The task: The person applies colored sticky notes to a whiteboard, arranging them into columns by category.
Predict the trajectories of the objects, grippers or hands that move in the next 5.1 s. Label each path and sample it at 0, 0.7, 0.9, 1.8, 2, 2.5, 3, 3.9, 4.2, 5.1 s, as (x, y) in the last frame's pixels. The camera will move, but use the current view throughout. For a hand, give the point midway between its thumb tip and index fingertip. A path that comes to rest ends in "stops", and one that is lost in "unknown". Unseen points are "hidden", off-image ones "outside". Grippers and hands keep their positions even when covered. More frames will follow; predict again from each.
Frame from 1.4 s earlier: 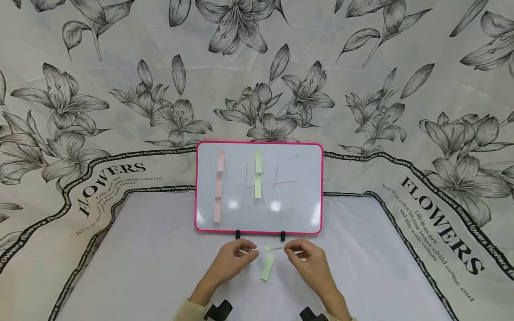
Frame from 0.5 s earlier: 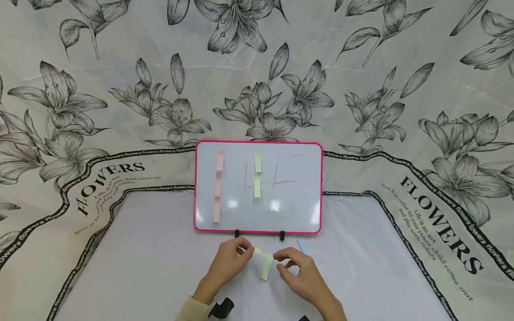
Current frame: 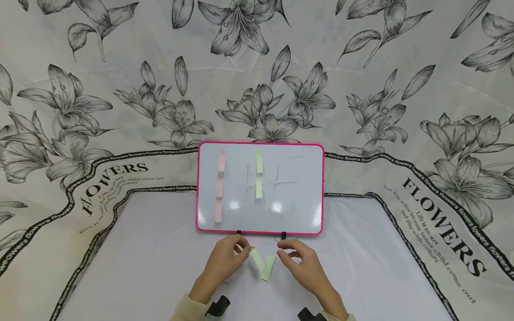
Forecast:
green sticky note: (257, 259) (258, 250) (257, 246) (258, 215) stops
left hand: (257, 247) (265, 239) (266, 233) (265, 202) (265, 202) (265, 203) (264, 203) (264, 202) (261, 205) (263, 210)
right hand: (285, 248) (267, 260) (266, 254) (268, 223) stops

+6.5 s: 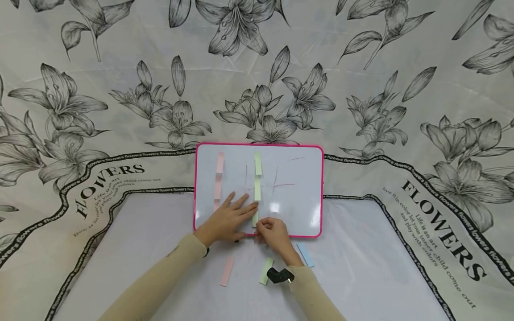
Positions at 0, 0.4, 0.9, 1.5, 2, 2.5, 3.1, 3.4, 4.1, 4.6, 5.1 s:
left hand: (262, 221) (262, 223) (264, 222) (261, 222) (260, 222) (260, 223) (264, 224) (263, 228) (276, 254) (277, 276) (266, 279)
right hand: (264, 224) (265, 224) (265, 224) (264, 224) (264, 224) (264, 224) (277, 228) (280, 230) (315, 251) (320, 261) (316, 261)

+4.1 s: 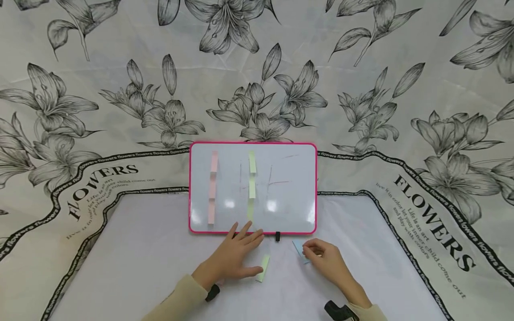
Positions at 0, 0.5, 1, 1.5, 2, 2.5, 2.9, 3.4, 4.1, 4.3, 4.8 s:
blue sticky note pad: (300, 250) (300, 250) (301, 251) (296, 262) (294, 263) (293, 262) (293, 263) (289, 267) (291, 272) stops
left hand: (271, 251) (272, 273) (261, 276) (266, 275) (272, 277) unknown
right hand: (310, 247) (315, 256) (311, 257) (303, 270) (302, 270) (299, 272) (301, 269) (299, 269) (304, 260) stops

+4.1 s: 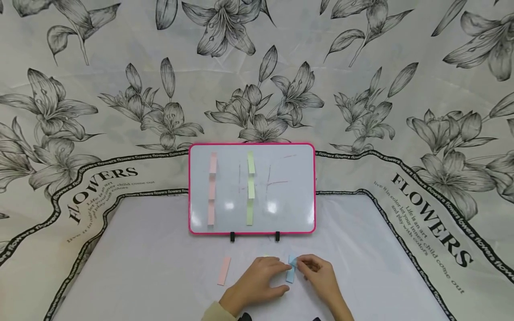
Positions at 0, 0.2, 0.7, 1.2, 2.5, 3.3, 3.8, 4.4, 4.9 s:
blue sticky note: (293, 264) (294, 264) (295, 265) (297, 262) (308, 244) (305, 244) (305, 253) (301, 251) (291, 252)
left hand: (298, 275) (299, 272) (299, 275) (300, 276) (298, 278) (298, 275) (297, 274) (286, 258) (253, 248)
right hand: (304, 259) (306, 259) (306, 260) (310, 257) (323, 236) (319, 240) (319, 248) (315, 247) (304, 249)

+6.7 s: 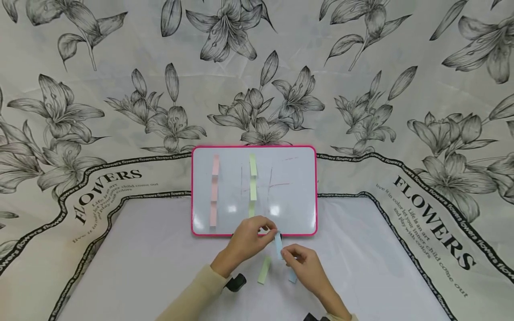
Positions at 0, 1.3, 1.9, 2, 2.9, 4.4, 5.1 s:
blue sticky note: (279, 246) (287, 170) (285, 164) stops
left hand: (284, 230) (292, 161) (292, 153) (292, 154) (293, 155) stops
right hand: (288, 251) (294, 183) (291, 175) stops

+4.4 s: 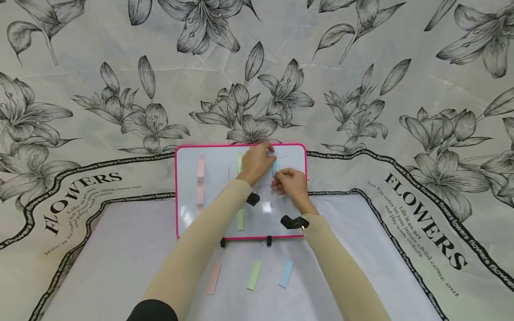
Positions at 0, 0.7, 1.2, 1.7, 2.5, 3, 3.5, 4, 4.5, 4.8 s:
left hand: (282, 155) (284, 158) (280, 165) (280, 171) (284, 181) (274, 223) (258, 260) (237, 284) (237, 279) (246, 286)
right hand: (284, 174) (284, 174) (284, 174) (284, 174) (285, 176) (291, 211) (297, 253) (295, 269) (281, 275) (286, 280)

